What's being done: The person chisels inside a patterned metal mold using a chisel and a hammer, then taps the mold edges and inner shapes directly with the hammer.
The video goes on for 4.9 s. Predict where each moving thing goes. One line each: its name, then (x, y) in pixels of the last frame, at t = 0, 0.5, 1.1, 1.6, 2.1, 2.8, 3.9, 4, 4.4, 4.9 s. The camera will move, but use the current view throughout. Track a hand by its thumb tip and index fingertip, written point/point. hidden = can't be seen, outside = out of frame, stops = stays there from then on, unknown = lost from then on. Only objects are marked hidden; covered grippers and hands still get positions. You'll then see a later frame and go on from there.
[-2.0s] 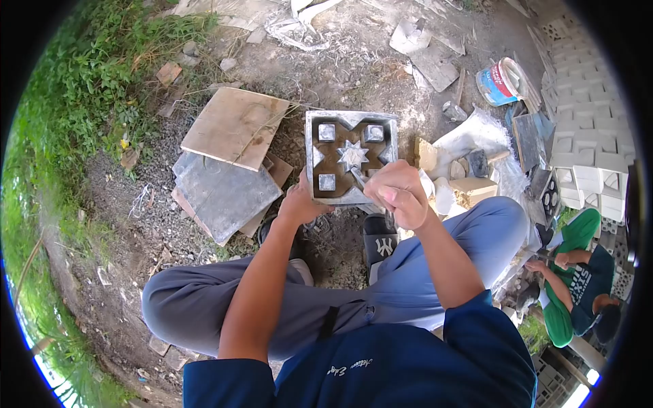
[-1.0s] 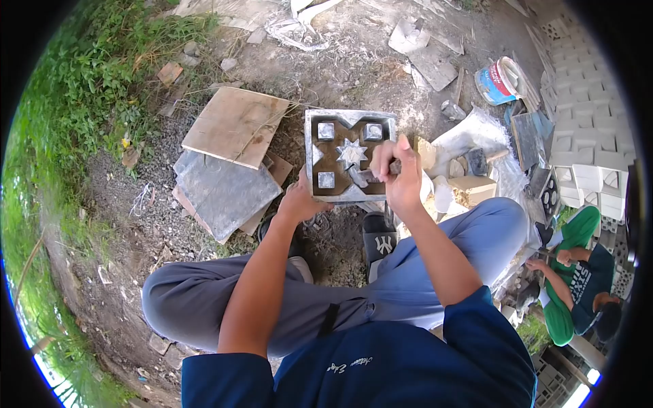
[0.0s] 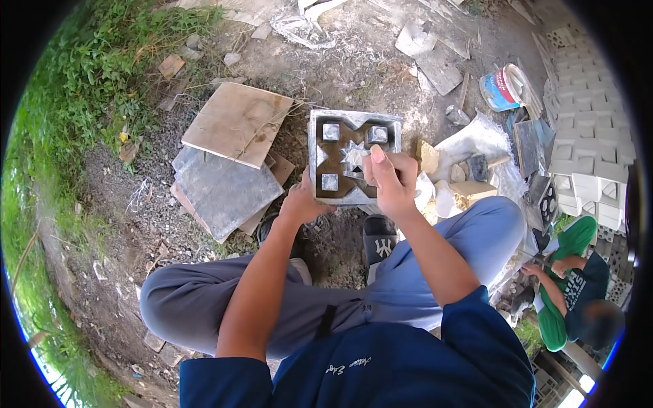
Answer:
hammer-like metal tamping tool with a block head: (362, 175) (345, 176) (342, 181) (342, 186) (340, 191) (338, 195) (343, 194) (345, 192) (350, 184) (435, 155)
left hand: (334, 210)/(308, 163) (333, 210)/(308, 163) (332, 211)/(307, 163) (334, 210)/(307, 162) (333, 209)/(307, 162) (334, 210)/(307, 162) (333, 212)/(307, 163) (333, 214)/(307, 166) (333, 210)/(308, 164) (331, 184)/(306, 160)
right hand: (374, 150)/(383, 183) (353, 149)/(366, 183) (362, 161)/(376, 196) (357, 168)/(376, 198) (359, 178)/(373, 206) (349, 177)/(370, 202) (356, 186)/(381, 207) (359, 182)/(381, 206) (367, 169)/(383, 191) (506, 139)/(488, 166)

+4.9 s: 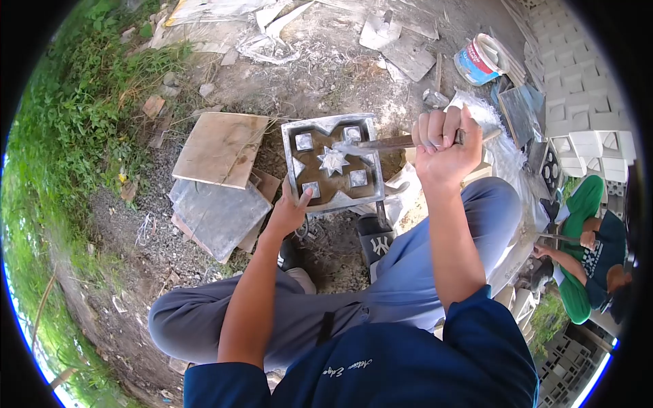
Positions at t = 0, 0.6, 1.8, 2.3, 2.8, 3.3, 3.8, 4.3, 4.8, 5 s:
hammer-like metal tamping tool with a block head: (388, 144) (402, 131) (327, 109) (321, 107) (323, 110) (331, 104) (323, 102) (323, 107) (324, 112) (322, 115)
left hand: (311, 192)/(286, 173) (323, 166)/(302, 138) (319, 166)/(303, 138) unknown
right hand: (463, 108)/(449, 143) (459, 109)/(444, 134) (344, 86)/(347, 112) (334, 87)/(340, 116) (342, 77)/(348, 112) (368, 65)/(356, 101) (352, 66)/(344, 100) (334, 75)/(336, 103) (331, 79)/(335, 107) (335, 80)/(339, 111)

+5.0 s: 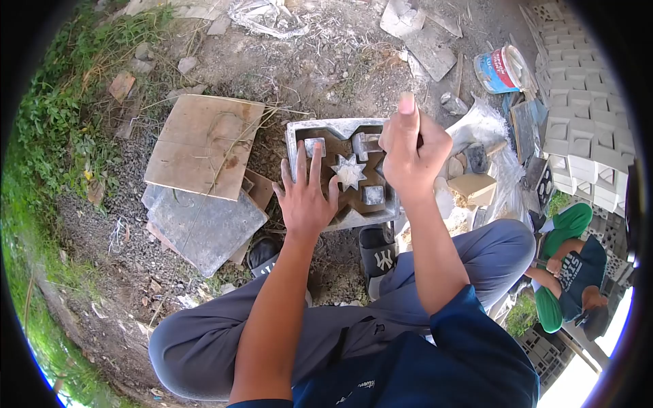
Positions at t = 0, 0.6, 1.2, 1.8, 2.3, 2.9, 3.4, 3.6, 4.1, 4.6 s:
hammer-like metal tamping tool with a block head: (374, 146) (369, 147) (367, 148) (378, 142) (381, 137) (391, 138) (391, 136) (382, 137) (371, 140) (370, 138)
right hand: (406, 103)/(396, 141) (402, 111)/(390, 152) (394, 104)/(389, 146) (429, 107)/(408, 141) (419, 92)/(404, 131) (451, 96)/(431, 141) (452, 89)/(424, 133) (443, 90)/(413, 125) (426, 87)/(406, 119) (434, 99)/(409, 123)

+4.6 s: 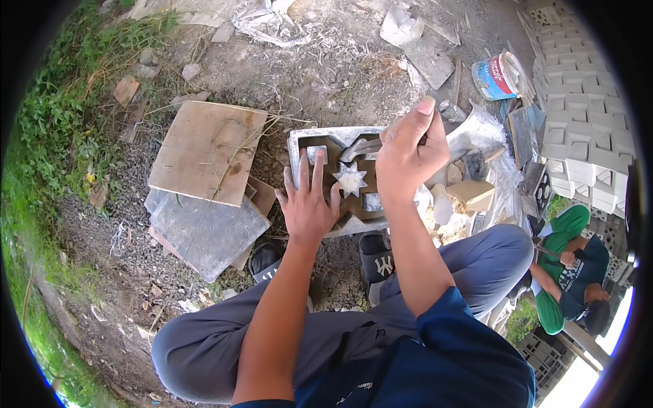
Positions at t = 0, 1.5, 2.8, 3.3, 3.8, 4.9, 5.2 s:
hammer-like metal tamping tool with a block head: (371, 146) (381, 146) (378, 147) (381, 142) (393, 147) (448, 174) (445, 183)
left hand: (334, 187)/(320, 152) (334, 186)/(322, 151) (336, 186)/(321, 151) (334, 186)/(320, 151) (334, 186)/(321, 151) (328, 178)/(312, 148) (317, 176)/(303, 148)
right hand: (432, 108)/(408, 131) (444, 107)/(418, 137) (422, 100)/(405, 131) (426, 98)/(406, 120) (440, 108)/(425, 152) (473, 163)/(457, 198) (501, 166)/(469, 199)

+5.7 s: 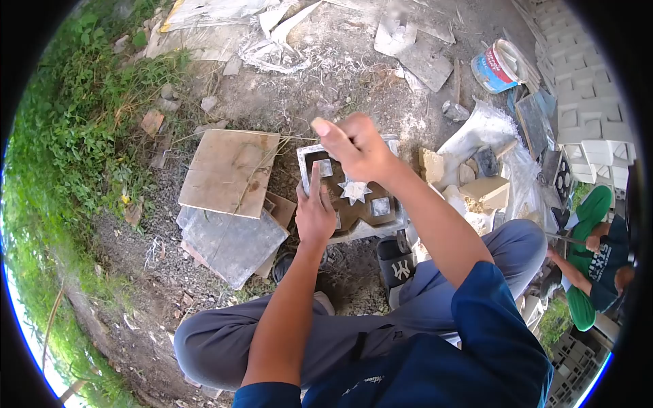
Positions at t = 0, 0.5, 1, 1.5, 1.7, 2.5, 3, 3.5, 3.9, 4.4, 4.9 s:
hammer-like metal tamping tool with a block head: (345, 138) (332, 161) (336, 159) (332, 159) (328, 159) (326, 168) (327, 165) (333, 161) (335, 167) (339, 165) (349, 159)
right hand: (311, 124)/(347, 154) (317, 129)/(348, 156) (313, 138)/(349, 158) (305, 131)/(343, 152) (300, 122)/(340, 147) (305, 151)/(350, 169) (306, 141)/(343, 165) (307, 135)/(344, 159) (331, 121)/(359, 150) (321, 142)/(351, 166) (353, 87)/(372, 143)

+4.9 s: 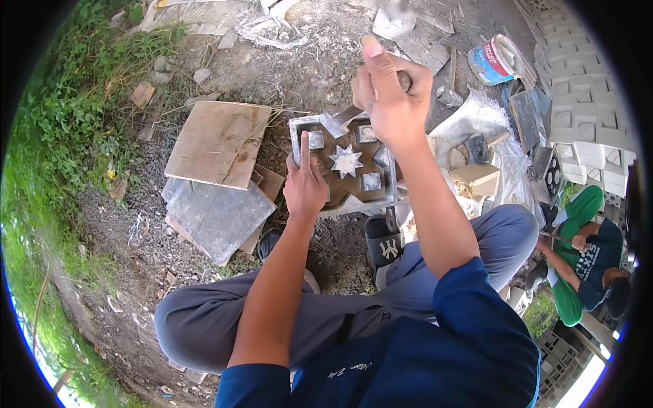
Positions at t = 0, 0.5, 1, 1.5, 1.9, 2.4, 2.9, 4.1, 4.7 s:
hammer-like metal tamping tool with a block head: (349, 114) (344, 128) (325, 127) (323, 132) (335, 121) (329, 123) (334, 125) (346, 131) (336, 131)
right hand: (357, 45)/(372, 101) (367, 65)/(370, 117) (328, 72)/(332, 112) (331, 77)/(337, 116) (371, 57)/(362, 103) (354, 60)/(348, 102) (346, 76)/(347, 116) (360, 101)/(366, 136) (327, 95)/(334, 124)

